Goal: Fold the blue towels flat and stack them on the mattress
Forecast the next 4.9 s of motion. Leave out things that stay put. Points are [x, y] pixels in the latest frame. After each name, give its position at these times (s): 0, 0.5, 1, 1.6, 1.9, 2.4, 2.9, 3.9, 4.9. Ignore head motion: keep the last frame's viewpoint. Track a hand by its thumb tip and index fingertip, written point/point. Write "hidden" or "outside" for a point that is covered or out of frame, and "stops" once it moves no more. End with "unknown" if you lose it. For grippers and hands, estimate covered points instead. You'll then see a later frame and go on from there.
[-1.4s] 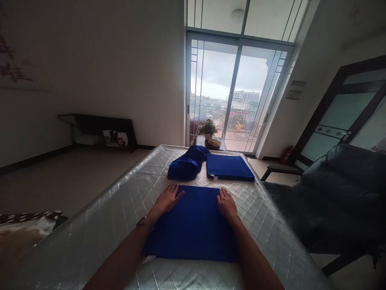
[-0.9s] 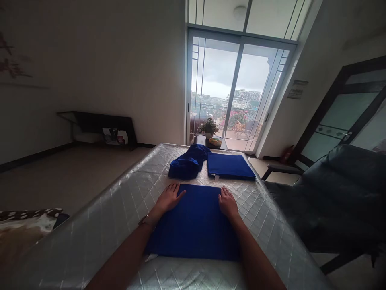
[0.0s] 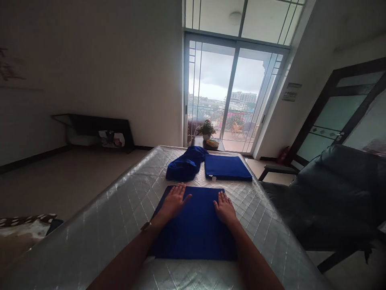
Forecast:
left hand: [191, 197]/[186, 186] [217, 206]/[214, 195] [182, 201]/[178, 191] [183, 201]/[176, 191] [183, 201]/[176, 191] [182, 202]/[177, 192] [213, 218]/[212, 203] [184, 205]/[179, 194] [180, 202]/[174, 193]

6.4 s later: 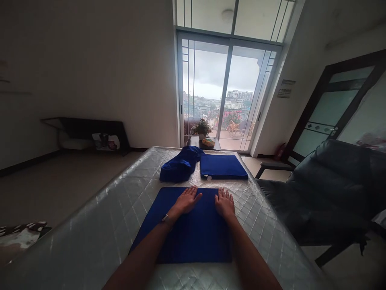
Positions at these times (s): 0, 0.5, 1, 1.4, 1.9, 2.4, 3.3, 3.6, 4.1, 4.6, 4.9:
left hand: [201, 196]/[198, 188] [173, 195]/[174, 188] [174, 195]/[173, 188] [174, 195]/[173, 188] [174, 195]/[173, 187] [178, 192]/[175, 184] [224, 194]/[220, 183] [223, 193]/[218, 186] [221, 194]/[217, 188] [210, 196]/[205, 188] [196, 194]/[192, 187]

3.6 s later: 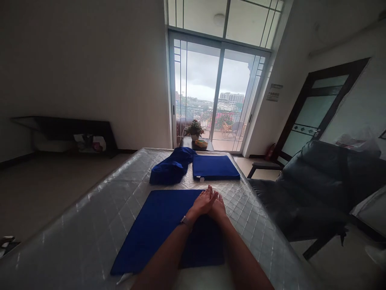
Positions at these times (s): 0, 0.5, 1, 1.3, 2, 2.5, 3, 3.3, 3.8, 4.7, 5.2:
left hand: [215, 194]/[211, 187] [213, 195]/[210, 189] [202, 197]/[197, 189] [188, 196]/[184, 189] [166, 196]/[162, 189] [167, 196]/[162, 189] [167, 196]/[162, 189] [166, 196]/[161, 189] [213, 212]/[212, 197] [183, 209]/[178, 196] [162, 208]/[157, 197]

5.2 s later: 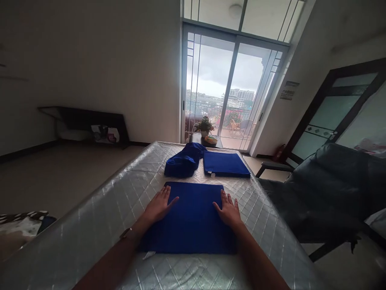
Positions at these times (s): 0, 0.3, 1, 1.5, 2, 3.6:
left hand: [177, 198]/[171, 188] [177, 198]/[170, 188] [177, 198]/[169, 187] [228, 213]/[227, 199] [209, 210]/[206, 197] unknown
right hand: [214, 202]/[222, 190] [215, 201]/[221, 190] [215, 210]/[221, 199] [217, 216]/[218, 200] [215, 211]/[222, 199] [216, 222]/[224, 209]

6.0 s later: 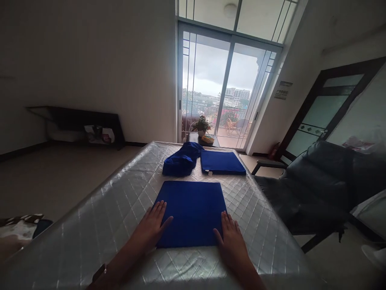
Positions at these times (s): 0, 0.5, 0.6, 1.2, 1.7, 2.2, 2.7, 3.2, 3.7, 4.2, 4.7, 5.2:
left hand: [170, 220]/[170, 206] [228, 230]/[229, 210] [225, 230]/[226, 211] [169, 234]/[167, 214] [171, 237]/[166, 216] [171, 237]/[165, 215] [170, 235]/[167, 215] [227, 218]/[226, 202] [212, 217]/[210, 202] [171, 214]/[167, 200] [172, 214]/[166, 200] [169, 211]/[166, 200]
right hand: [215, 229]/[222, 214] [220, 233]/[221, 214] [219, 232]/[221, 214] [216, 229]/[223, 214] [215, 229]/[223, 213] [214, 215]/[221, 201] [215, 214]/[221, 203] [220, 216]/[217, 204] [216, 213]/[222, 200] [215, 214]/[221, 200] [211, 200]/[217, 189] [213, 199]/[218, 190]

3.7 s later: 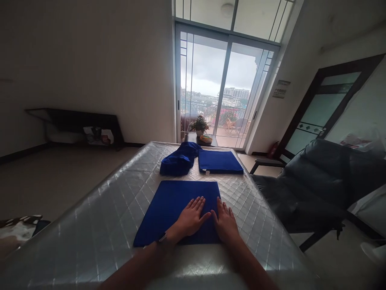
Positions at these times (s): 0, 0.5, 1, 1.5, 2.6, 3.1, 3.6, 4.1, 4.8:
left hand: [209, 215]/[206, 200] [168, 213]/[164, 200] [169, 212]/[163, 199] [166, 210]/[163, 199] [188, 199]/[183, 189] [172, 197]/[164, 188] [172, 198]/[164, 189] [170, 198]/[163, 189] [218, 188]/[213, 180]
right hand: [212, 212]/[218, 198] [211, 212]/[217, 199] [208, 199]/[214, 188] [210, 197]/[215, 189] [210, 197]/[215, 187] [210, 197]/[215, 187] [210, 189]/[215, 182] [210, 189]/[215, 181] [213, 193]/[212, 182]

